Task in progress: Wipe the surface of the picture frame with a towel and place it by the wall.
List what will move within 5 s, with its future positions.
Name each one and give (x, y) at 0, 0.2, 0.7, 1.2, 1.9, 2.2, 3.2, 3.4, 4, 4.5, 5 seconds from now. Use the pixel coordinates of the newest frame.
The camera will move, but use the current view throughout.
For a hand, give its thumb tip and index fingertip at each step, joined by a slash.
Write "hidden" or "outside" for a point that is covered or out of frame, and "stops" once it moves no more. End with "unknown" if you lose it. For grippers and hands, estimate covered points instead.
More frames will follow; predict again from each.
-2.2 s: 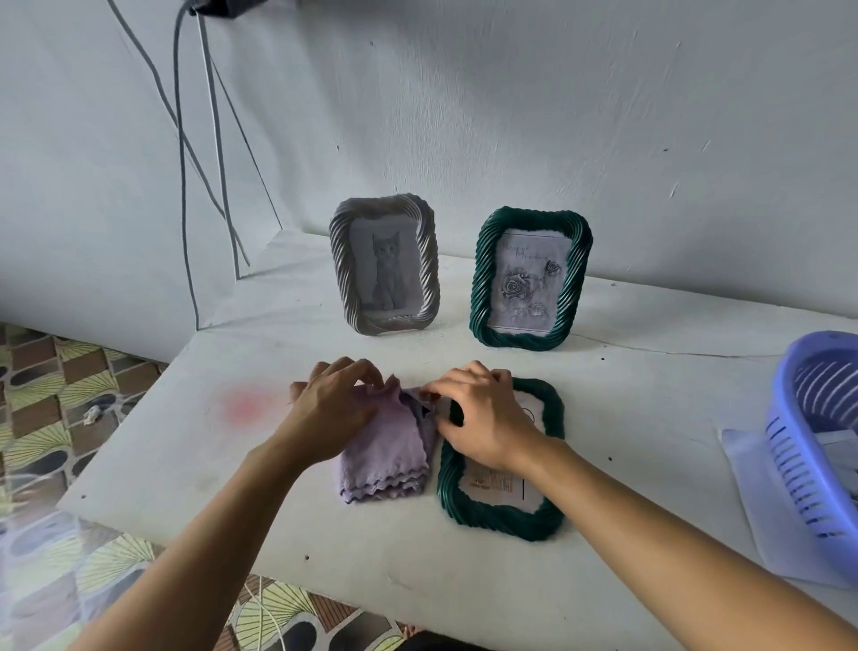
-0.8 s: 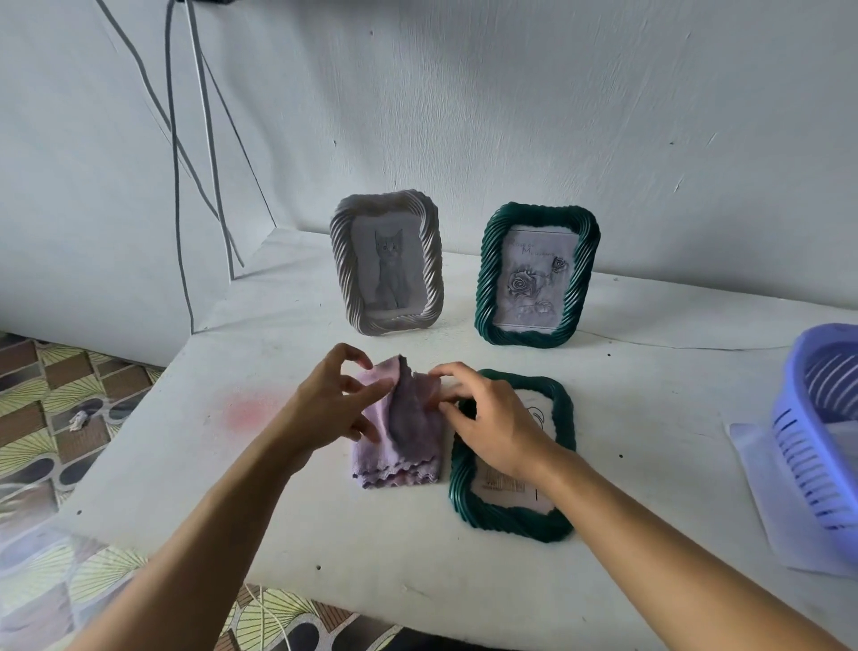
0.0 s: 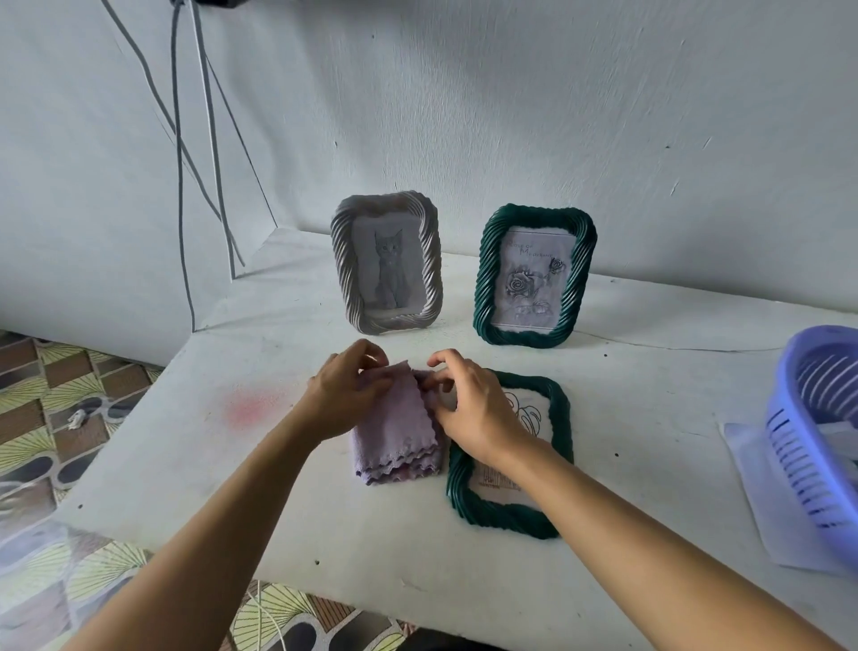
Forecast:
lilac towel: (397, 427) (397, 427) (403, 428) (403, 421) (421, 395) (479, 384) (529, 439) (535, 439) (530, 447) (534, 455) (541, 447)
left hand: (390, 378)/(388, 366) (393, 376)/(404, 373) (418, 377)/(390, 359) (375, 383)/(355, 393) (405, 347)/(406, 346) (455, 330)/(453, 330) (505, 423)/(515, 382) (514, 433)/(518, 381) (527, 405)/(519, 387) (531, 418)/(547, 406) (533, 390)/(525, 386)
right hand: (432, 398)/(429, 365) (432, 395)/(427, 370) (417, 397)/(426, 368) (438, 402)/(423, 386) (428, 369)/(432, 342) (486, 357)/(495, 325) (545, 441)/(556, 406) (552, 438)/(568, 394) (568, 431)/(577, 404) (562, 445)/(553, 413) (572, 417)/(588, 429)

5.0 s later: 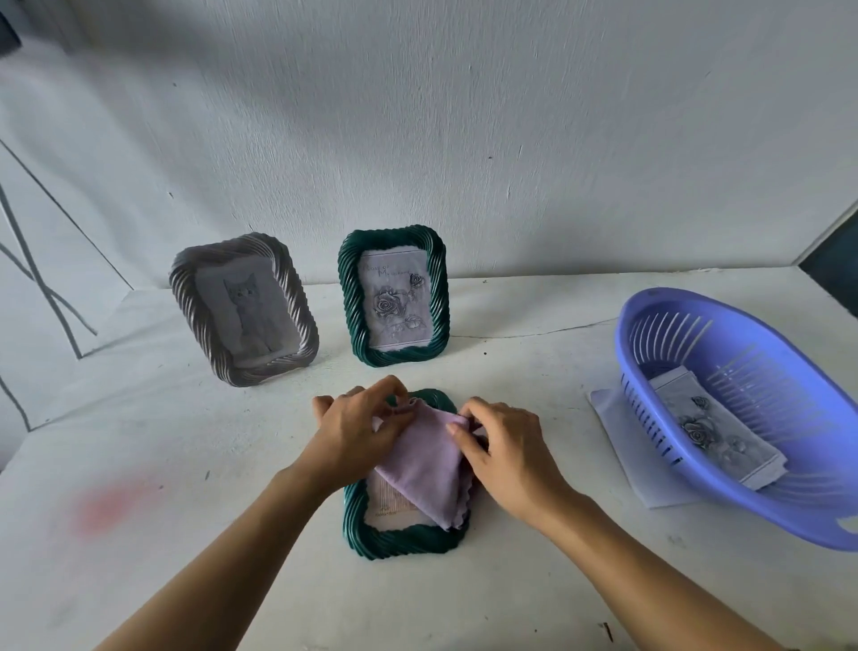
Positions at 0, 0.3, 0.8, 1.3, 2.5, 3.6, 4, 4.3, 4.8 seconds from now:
lilac towel: (428, 460) (421, 471) (396, 439) (403, 499) (436, 435) (411, 414) (406, 505) (441, 436) (379, 415)
left hand: (412, 406)/(406, 404) (418, 410)/(388, 400) (376, 519)/(368, 435) (367, 522)/(359, 434) stops
right hand: (449, 424)/(464, 432) (442, 442)/(413, 419) (404, 445)/(394, 422) (407, 512)/(386, 520) (436, 451)/(426, 440) (421, 420)/(415, 431) (421, 498)/(394, 512) (442, 441)/(432, 449) (395, 410)/(371, 407)

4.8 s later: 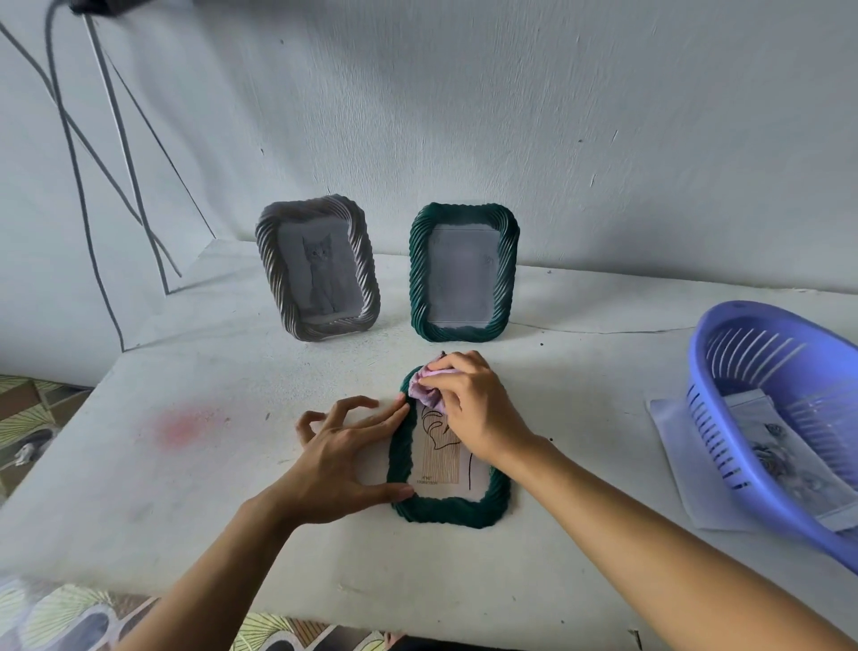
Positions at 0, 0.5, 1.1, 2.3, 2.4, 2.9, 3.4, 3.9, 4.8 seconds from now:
lilac towel: (429, 387) (405, 367) (331, 404) (276, 399) (273, 401) (279, 395) (247, 395) stops
green picture frame with leaf drawing: (449, 446) (449, 446) (449, 446) (449, 446) (449, 446) (449, 446) (449, 446) (459, 447) (570, 386)
left hand: (412, 487)/(409, 401) (375, 334)/(396, 346) (276, 352)/(298, 360) (249, 412)/(269, 388) (256, 422)/(279, 389) (277, 413)/(289, 370) (401, 390)/(393, 378) (419, 425)/(410, 395) (494, 345)/(502, 328)
right hand: (447, 384)/(424, 378) (403, 367)/(419, 331) (326, 369)/(363, 346) (301, 411)/(280, 402) (309, 412)/(282, 410) (335, 385)/(316, 374) (499, 389)/(514, 375) (497, 411)/(511, 396) (629, 346)/(633, 322)

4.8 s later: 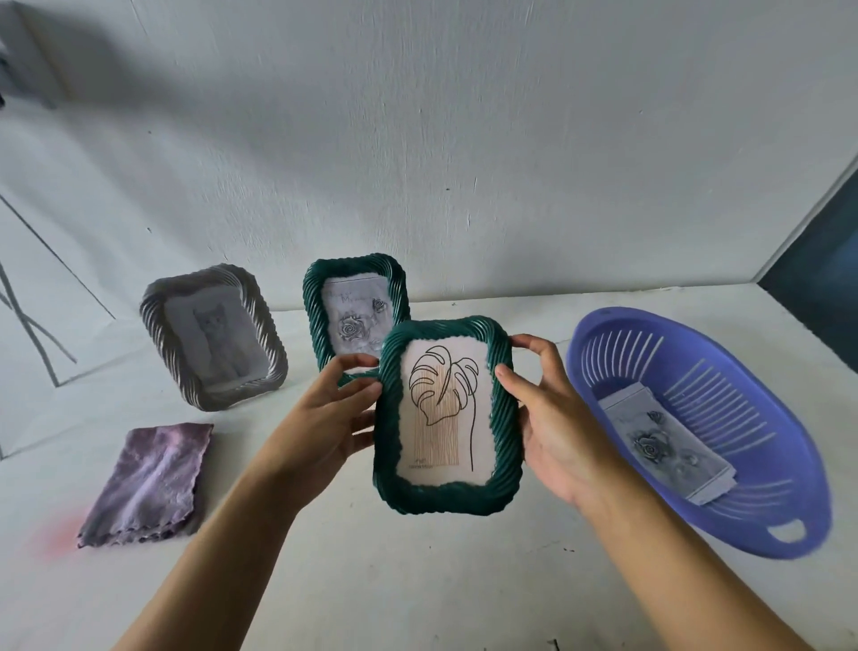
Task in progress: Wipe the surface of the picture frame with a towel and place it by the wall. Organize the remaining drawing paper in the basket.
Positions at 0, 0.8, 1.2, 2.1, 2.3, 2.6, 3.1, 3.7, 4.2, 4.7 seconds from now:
green picture frame with leaf drawing: (448, 415) (490, 327) (492, 287) (490, 319) (491, 319) (495, 320) stops
left hand: (379, 388)/(385, 371) (436, 318)/(439, 286) (439, 292)/(445, 254) (443, 320)/(446, 284) (444, 319)/(446, 283) (447, 319)/(454, 282) (446, 326)/(449, 281) (430, 322)/(448, 310) (379, 377)/(386, 385) (516, 444)/(519, 429)
right hand: (495, 369)/(497, 346) (532, 297)/(541, 271) (529, 267)/(533, 239) (537, 287)/(521, 286) (537, 289)/(523, 284) (543, 288)/(523, 292) (555, 292)/(546, 297) (544, 299)/(559, 284) (553, 383)/(548, 381) (580, 441)/(588, 399)

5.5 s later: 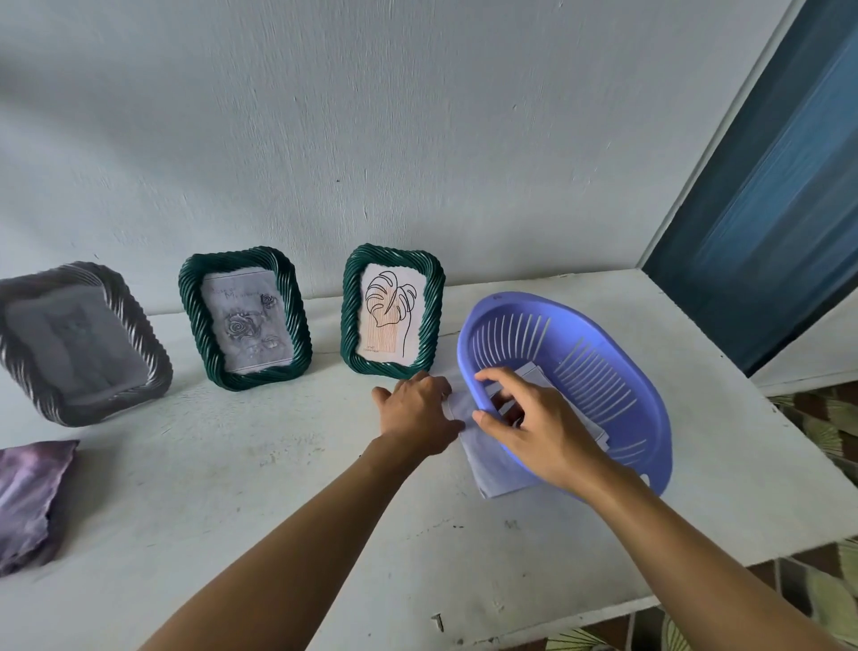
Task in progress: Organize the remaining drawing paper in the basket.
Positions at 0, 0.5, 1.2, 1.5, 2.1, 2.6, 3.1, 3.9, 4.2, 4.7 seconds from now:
purple plastic basket: (567, 392) (566, 394) (584, 386) (582, 389) (575, 399) stops
drawing sheets with tan plant print: (488, 447) (491, 447) (479, 443) (429, 444) (408, 425) (448, 427) (455, 415) (389, 384) (380, 418) (474, 353)
left hand: (468, 416)/(447, 392) (462, 410)/(447, 409) (437, 412)/(435, 409) (388, 414)/(387, 408) (366, 401)/(361, 390) (398, 410)/(400, 396) (408, 397)/(377, 365) (366, 391)/(385, 399) (343, 388)/(357, 400) (436, 326)/(430, 324)
right hand: (474, 412)/(476, 380) (475, 411)/(476, 378) (502, 380)/(502, 359) (496, 390)/(496, 367) (478, 411)/(481, 383) (481, 397)/(479, 402) (478, 393)/(487, 406) (402, 406)/(379, 398) (404, 401)/(389, 386) (489, 350)/(491, 329)

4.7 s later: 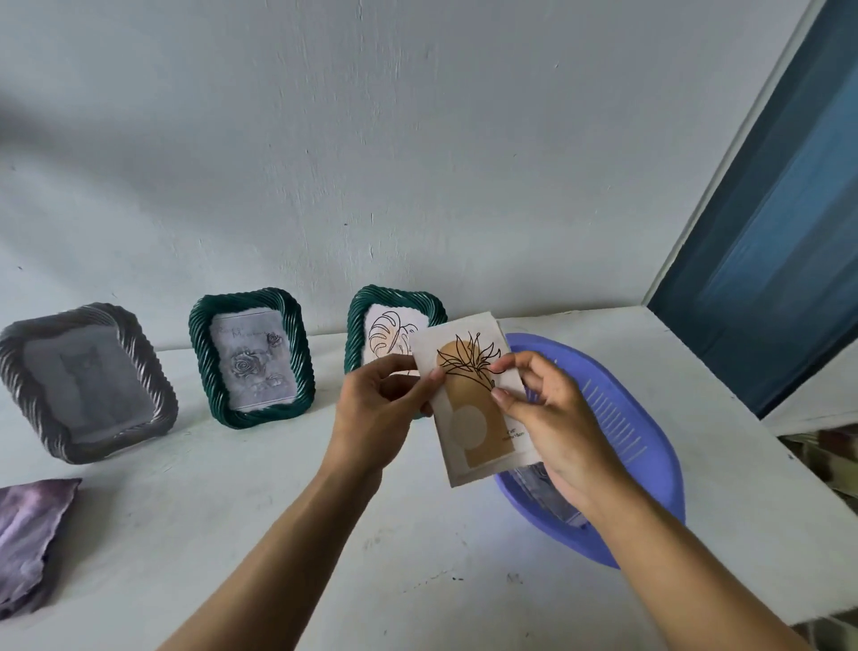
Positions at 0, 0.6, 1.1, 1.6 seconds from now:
drawing sheets with tan plant print: (475, 399) (560, 441) (555, 461) (559, 462)
left hand: (438, 370)/(432, 367) (487, 419)/(474, 383) (483, 421)/(474, 384) (489, 410)/(476, 377)
right hand: (492, 393)/(492, 373) (572, 427)/(568, 415) (572, 445)/(560, 416) (615, 432)/(603, 402)

